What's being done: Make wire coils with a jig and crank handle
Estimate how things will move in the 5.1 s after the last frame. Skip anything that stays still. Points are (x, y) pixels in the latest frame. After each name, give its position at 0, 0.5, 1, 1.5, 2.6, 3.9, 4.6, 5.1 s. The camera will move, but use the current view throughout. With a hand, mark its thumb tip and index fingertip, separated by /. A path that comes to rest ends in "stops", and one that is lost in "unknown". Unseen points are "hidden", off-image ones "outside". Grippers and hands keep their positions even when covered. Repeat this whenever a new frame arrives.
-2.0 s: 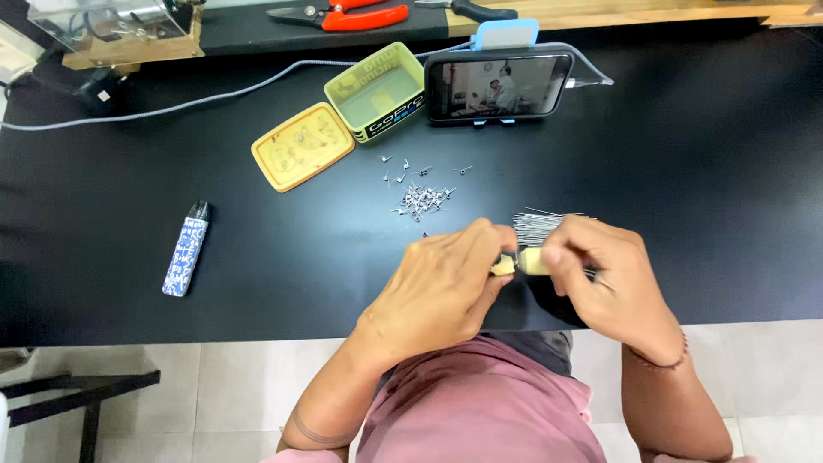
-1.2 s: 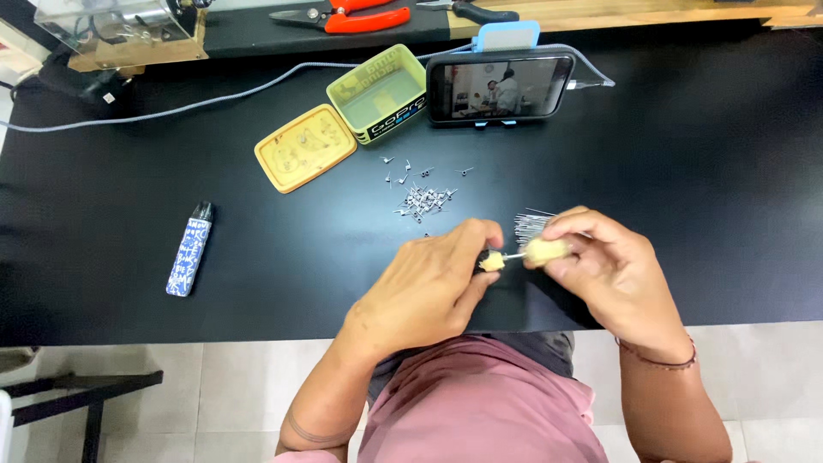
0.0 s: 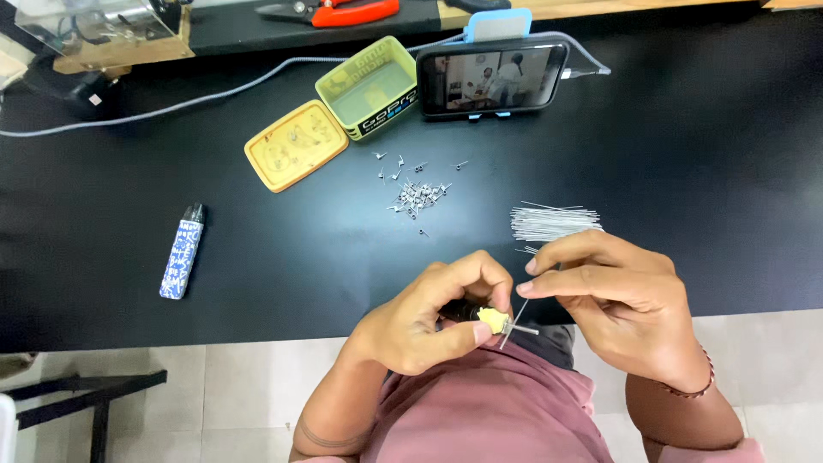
coiling jig with black grip, yellow collar and metal rod: (491, 319) (493, 311) (474, 267) (486, 265) (495, 261) (490, 259) (364, 219) (362, 222)
pale yellow crank handle: hidden hidden (552, 251) (522, 262) (529, 256) (525, 252) hidden hidden
thin silver wire: (517, 318) (523, 289) (505, 274) hidden (506, 270) (504, 256) hidden hidden
left hand: (493, 326)/(498, 310) (495, 318)/(499, 303) (475, 282)/(489, 261) (492, 278)/(499, 261) (491, 267)/(505, 247) (488, 262)/(490, 252) (370, 228)/(361, 217) (371, 232)/(357, 217)
right hand: (548, 276)/(525, 293) (551, 267)/(524, 288) (570, 268)/(548, 272) (536, 273)/(535, 256) (531, 276)/(538, 251) (530, 236)/(532, 261) (582, 98)/(598, 53) (545, 80)/(568, 32)

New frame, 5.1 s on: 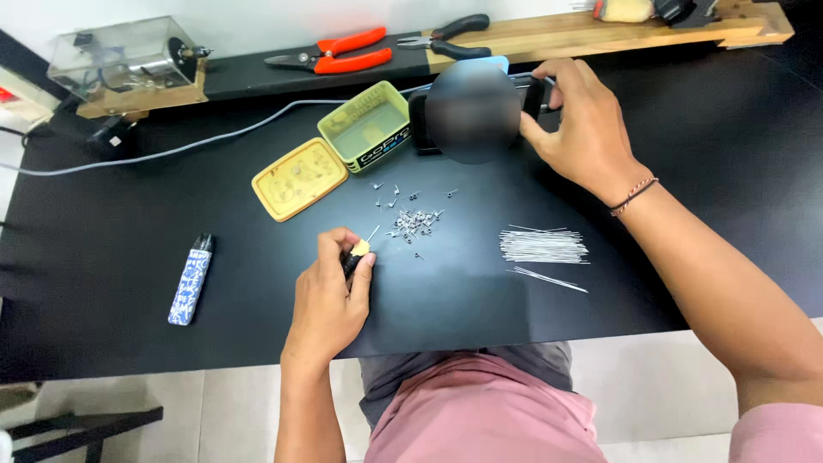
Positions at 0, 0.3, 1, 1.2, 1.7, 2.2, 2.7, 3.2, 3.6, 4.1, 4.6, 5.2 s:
coiling jig with black grip, yellow collar and metal rod: (359, 250) (358, 248) (359, 249) (359, 249) (359, 251) (359, 250) (360, 251) (361, 253) (343, 245) (415, 278) (478, 332) (466, 291)
pale yellow crank handle: hidden hidden hidden hidden hidden hidden hidden hidden hidden (608, 294) (573, 314) (567, 316)
thin silver wire: hidden hidden hidden hidden hidden hidden hidden hidden (541, 276) (534, 270) (499, 320) (483, 294)
left hand: (367, 259)/(354, 245) (366, 259)/(354, 244) (373, 261)/(352, 244) (373, 260)/(354, 245) (374, 262)/(353, 245) (374, 263)/(355, 248) (374, 264)/(355, 247) (373, 264)/(355, 246) (359, 250)/(338, 239) (424, 300)/(416, 266) (478, 338)/(485, 324) (472, 300)/(481, 288)
right hand: (521, 118)/(538, 78) (519, 117)/(537, 77) (525, 118)/(538, 73) (524, 116)/(537, 73) (525, 119)/(537, 74) (525, 119)/(537, 77) (527, 117)/(539, 76) (538, 120)/(555, 70) (563, 298)/(560, 288) (555, 283)/(554, 278) (526, 296)/(507, 310) (512, 310)/(492, 301)

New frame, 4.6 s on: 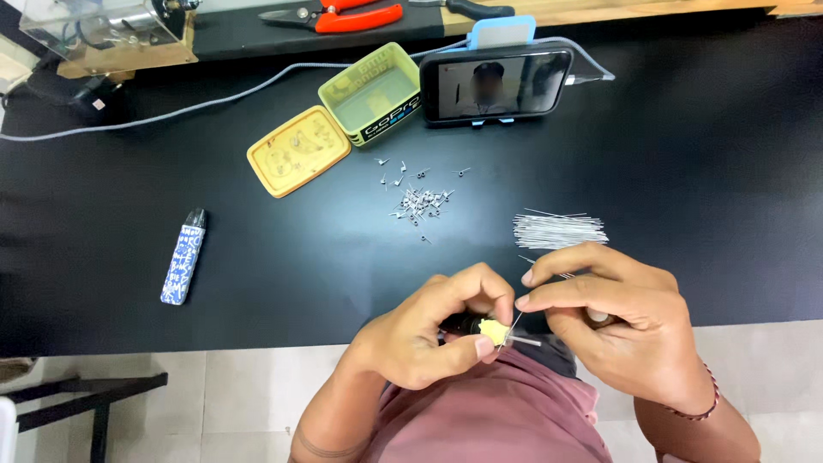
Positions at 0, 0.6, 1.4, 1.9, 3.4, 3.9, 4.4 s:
coiling jig with black grip, yellow collar and metal rod: (492, 332) (480, 285) (486, 275) (502, 284) (500, 273) (497, 272) (414, 231)
pale yellow crank handle: (598, 315) (590, 316) (539, 267) (535, 277) (535, 268) (534, 266) hidden
thin silver wire: (516, 319) (499, 289) (505, 276) hidden (513, 269) (512, 267) hidden
left hand: (493, 339)/(501, 323) (486, 296)/(497, 283) (494, 291)/(506, 274) (505, 300)/(499, 269) (494, 284)/(521, 255) (494, 277)/(498, 264) (397, 243)/(399, 239)
right hand: (545, 292)/(525, 307) (528, 306)/(508, 296) (545, 288)/(550, 254) (545, 269)/(557, 285) (553, 233)/(555, 292) (547, 236)/(561, 293) (560, 277)/(559, 270)

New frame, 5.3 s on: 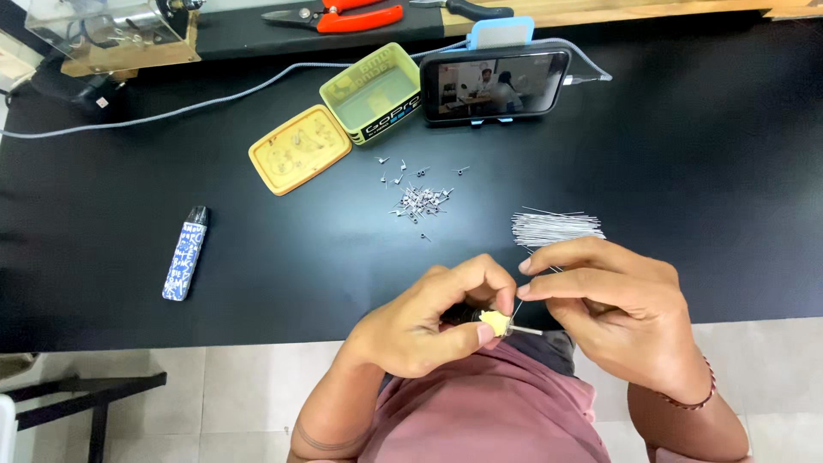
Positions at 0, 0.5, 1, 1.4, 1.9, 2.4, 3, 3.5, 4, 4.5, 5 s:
coiling jig with black grip, yellow collar and metal rod: (494, 322) (495, 307) (479, 273) (490, 268) (505, 278) (501, 272) (508, 276) (498, 267) stops
pale yellow crank handle: hidden hidden (555, 257) (541, 261) (539, 274) (536, 268) (536, 270) (533, 262) (534, 259) (538, 257) (543, 260)
thin silver wire: (518, 307) (517, 298) (507, 285) (515, 276) (518, 266) (516, 301) (522, 270) (513, 290) (513, 276) (516, 262) (516, 264)
left hand: (495, 328)/(501, 315) (498, 315)/(507, 296) (488, 287)/(495, 269) (499, 284)/(508, 263) (508, 292)/(502, 264) (504, 284)/(499, 264) (509, 281)/(501, 274) (502, 278)/(502, 255) (503, 274)/(501, 253) (505, 269)/(510, 247) (507, 276)/(494, 261)
right hand: (547, 280)/(527, 300) (548, 278)/(529, 297) (571, 271)/(569, 270) (548, 280)/(549, 247) (544, 266)/(565, 282) (542, 279)/(552, 257) (549, 255)/(575, 280) (539, 281)/(539, 252) (536, 270)/(539, 252) (547, 259)/(546, 250) (544, 272)/(541, 247)

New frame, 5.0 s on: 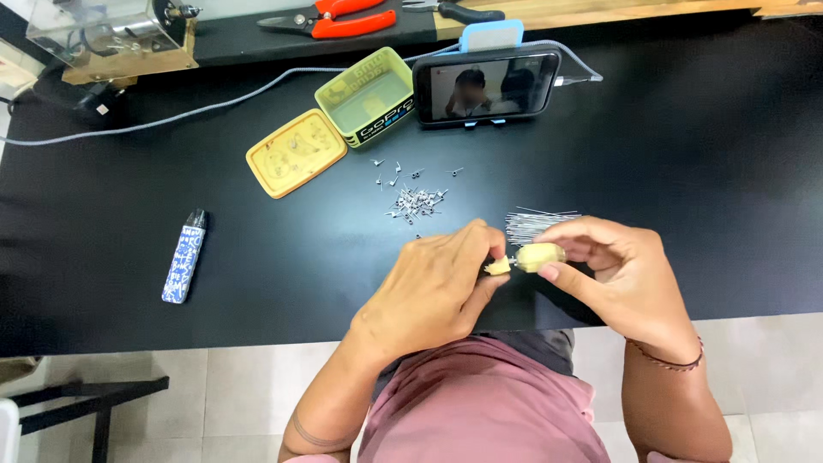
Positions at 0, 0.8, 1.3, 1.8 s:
coiling jig with black grip, yellow collar and metal rod: (498, 266) (411, 231) (488, 326) (487, 321)
thin silver wire: hidden (548, 259) (516, 323) (521, 291)
left hand: (503, 273)/(490, 259) (444, 253)/(411, 228) (488, 333)/(498, 318) (484, 331)/(496, 313)
right hand: (540, 269)/(537, 245) (580, 280)/(576, 278) (546, 279)/(526, 296) (542, 269)/(516, 293)

